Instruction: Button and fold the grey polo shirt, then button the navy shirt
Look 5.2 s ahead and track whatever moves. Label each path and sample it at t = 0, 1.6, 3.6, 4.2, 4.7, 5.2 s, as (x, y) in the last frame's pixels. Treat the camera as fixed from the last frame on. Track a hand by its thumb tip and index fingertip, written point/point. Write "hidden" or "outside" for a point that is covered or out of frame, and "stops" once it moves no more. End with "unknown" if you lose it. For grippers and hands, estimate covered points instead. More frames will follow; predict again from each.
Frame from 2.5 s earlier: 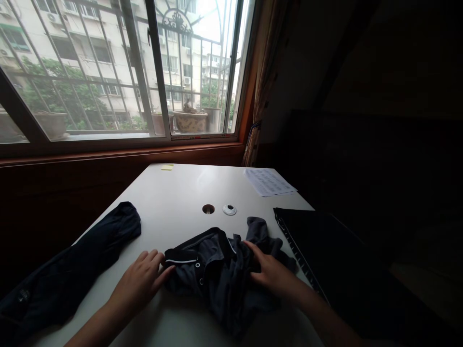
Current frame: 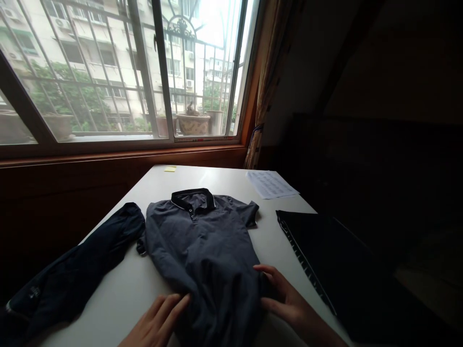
grey polo shirt: (206, 258) (215, 273) (213, 288) (212, 290) (218, 291) (218, 292)
right hand: (263, 298)/(254, 270) (306, 270)/(298, 260) (280, 315)/(271, 313) (287, 263)/(280, 262) (302, 274)/(293, 276) (301, 278)/(293, 277)

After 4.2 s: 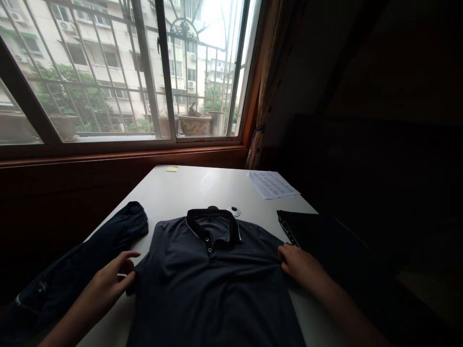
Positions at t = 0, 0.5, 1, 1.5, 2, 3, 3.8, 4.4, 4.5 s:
left hand: (138, 268)/(140, 258) (130, 262)/(131, 256) (163, 229)/(166, 225) (157, 245)/(160, 235) unknown
right hand: (288, 262)/(281, 261) (303, 274)/(294, 275) (303, 277)/(295, 277) (302, 278)/(295, 276) (288, 275)/(284, 272) (223, 222)/(220, 218) (255, 229)/(258, 226) (284, 240)/(285, 237) (287, 240)/(287, 235)

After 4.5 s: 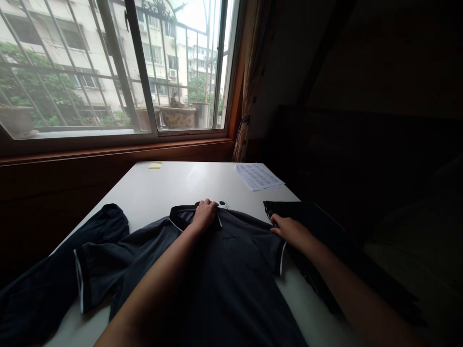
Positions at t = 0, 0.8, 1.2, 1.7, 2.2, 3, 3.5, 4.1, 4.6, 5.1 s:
left hand: (215, 210)/(218, 206) (220, 205)/(215, 198) (211, 210)/(213, 198) (195, 203)/(199, 199) (180, 211)/(179, 210) (178, 213)/(184, 210) (184, 225)/(192, 221) (187, 225)/(187, 225) stops
right hand: (273, 230)/(273, 225) (234, 220)/(231, 216) (230, 230)/(226, 219) (233, 237)/(229, 223) (217, 208)/(216, 203) (217, 210)/(212, 208) (210, 235)/(204, 232) (205, 230)/(199, 230) (207, 231)/(203, 232) (208, 232)/(203, 232)

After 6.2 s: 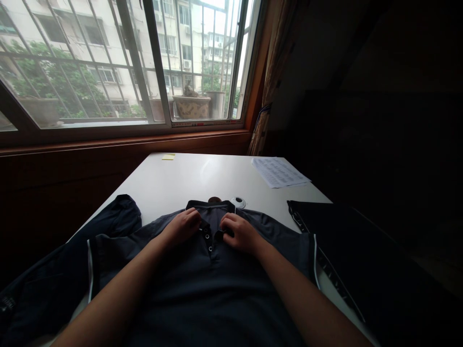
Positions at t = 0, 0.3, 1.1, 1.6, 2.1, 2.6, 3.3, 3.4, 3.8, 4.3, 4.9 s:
left hand: (198, 222)/(198, 225) (198, 222)/(198, 225) (209, 245)/(213, 244) (208, 242)/(208, 242) (204, 245)/(203, 245) (205, 243)/(207, 243) (207, 249)/(211, 250) stops
right hand: (227, 234)/(223, 232) (230, 234)/(227, 232) (233, 234)/(228, 235) (233, 234)/(229, 235) (233, 234)/(230, 235) (233, 234)/(230, 235) (232, 234)/(229, 235) (232, 234)/(228, 235) (223, 242)/(213, 238) (221, 248)/(216, 247) (221, 247)/(223, 249)

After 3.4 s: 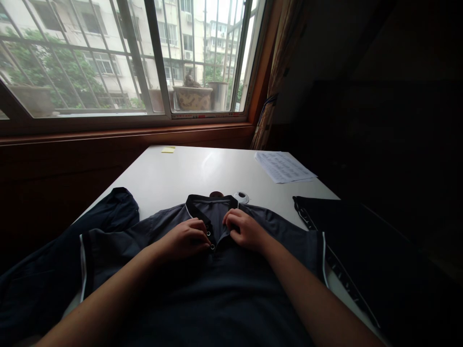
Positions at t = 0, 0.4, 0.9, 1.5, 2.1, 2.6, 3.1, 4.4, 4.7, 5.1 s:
right hand: (235, 231)/(231, 231) (226, 239)/(215, 234) (224, 245)/(218, 244) (223, 243)/(225, 246) (224, 241)/(225, 245) (222, 240)/(221, 243) (220, 240)/(219, 238) (218, 242)/(218, 243) (219, 239)/(218, 242) (219, 236)/(216, 241)

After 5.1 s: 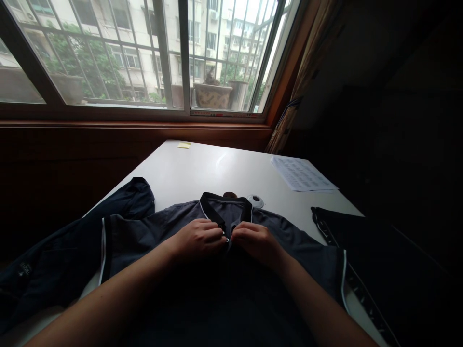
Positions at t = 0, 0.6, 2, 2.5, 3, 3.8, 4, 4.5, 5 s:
left hand: (225, 243)/(219, 244) (225, 244)/(222, 244) (224, 243)/(227, 241) (223, 245)/(225, 244) (224, 245)/(224, 245) (223, 247)/(223, 246) (223, 247)/(222, 247) (220, 254)/(226, 252) (216, 255)/(225, 255)

